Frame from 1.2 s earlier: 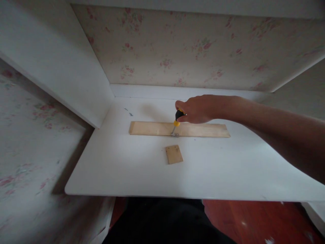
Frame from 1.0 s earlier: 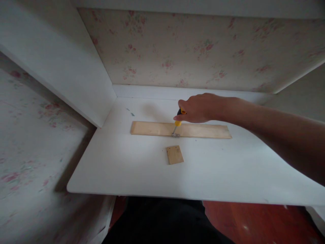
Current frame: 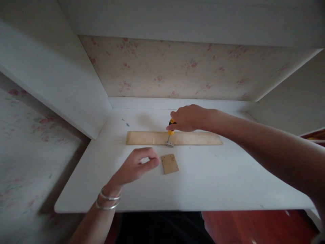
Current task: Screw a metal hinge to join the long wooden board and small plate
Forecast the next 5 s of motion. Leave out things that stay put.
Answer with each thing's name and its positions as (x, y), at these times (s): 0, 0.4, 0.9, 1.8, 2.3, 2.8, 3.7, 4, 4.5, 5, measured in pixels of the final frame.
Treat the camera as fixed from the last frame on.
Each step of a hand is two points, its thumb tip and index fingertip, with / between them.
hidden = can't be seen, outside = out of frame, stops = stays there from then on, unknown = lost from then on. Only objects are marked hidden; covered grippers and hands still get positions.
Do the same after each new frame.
left hand: (155, 154)/(155, 153) (169, 148)/(167, 143) (171, 145)/(168, 144) stops
right hand: (168, 130)/(174, 120) (169, 129)/(173, 120) (167, 129)/(174, 121) (171, 128)/(172, 121) (174, 129)/(171, 125) (170, 128)/(174, 121) (167, 126)/(173, 120) (170, 129)/(171, 120) (166, 121)/(173, 117) (169, 128)/(169, 120)

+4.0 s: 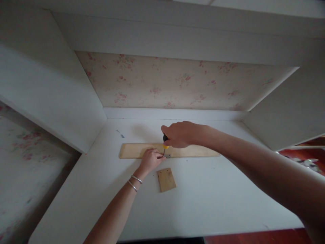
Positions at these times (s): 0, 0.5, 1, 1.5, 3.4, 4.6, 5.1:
yellow and black screwdriver: (166, 144) (167, 143) (166, 143) (166, 144) (165, 144) (165, 144) (182, 133)
right hand: (164, 145)/(166, 135) (160, 137)/(168, 131) (163, 144)/(163, 134) (160, 138)/(168, 132) (163, 143)/(169, 134) (165, 140)/(166, 134) (189, 131)/(188, 127)

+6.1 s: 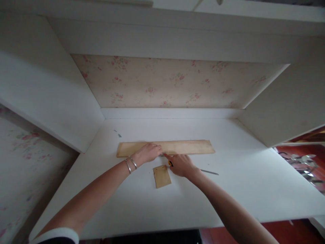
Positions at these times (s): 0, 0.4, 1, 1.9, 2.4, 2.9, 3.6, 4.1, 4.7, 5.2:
yellow and black screwdriver: (175, 164) (174, 163) (173, 162) (173, 163) (173, 162) (172, 162) (173, 160) (172, 160) (168, 151) (166, 140)
right hand: (172, 164)/(165, 155) (172, 163)/(164, 153) (171, 163)/(164, 154) (168, 164)/(164, 154) (169, 163)/(164, 154) (169, 163)/(163, 154) (170, 163)/(164, 154) (169, 163)/(163, 154) (164, 154)/(166, 151) (164, 128)/(169, 130)

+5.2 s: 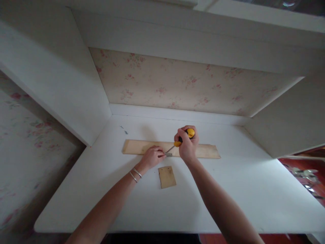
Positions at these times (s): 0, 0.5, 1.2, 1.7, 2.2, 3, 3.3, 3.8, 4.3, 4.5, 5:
yellow and black screwdriver: (181, 141) (177, 141) (173, 139) (168, 139) (168, 141) (167, 140) (168, 140) stops
right hand: (179, 129)/(184, 131) (176, 131)/(180, 133) (171, 131)/(174, 131) (166, 137)/(164, 127) (164, 137)/(169, 132) (166, 140)/(166, 131) (166, 139)/(166, 130) (164, 137)/(170, 131) (168, 139)/(170, 131) (168, 141)/(167, 129) (168, 138)/(172, 132)

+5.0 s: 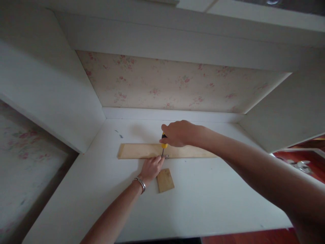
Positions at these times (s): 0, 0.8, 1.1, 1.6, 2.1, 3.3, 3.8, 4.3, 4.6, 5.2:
right hand: (162, 141)/(166, 134) (159, 141)/(163, 133) (159, 140)/(164, 131) (161, 141)/(165, 134) (160, 144)/(160, 133) (159, 139)/(167, 133) (159, 143)/(168, 135) (159, 144)/(172, 139) (167, 145)/(168, 136) (172, 143)/(165, 144)

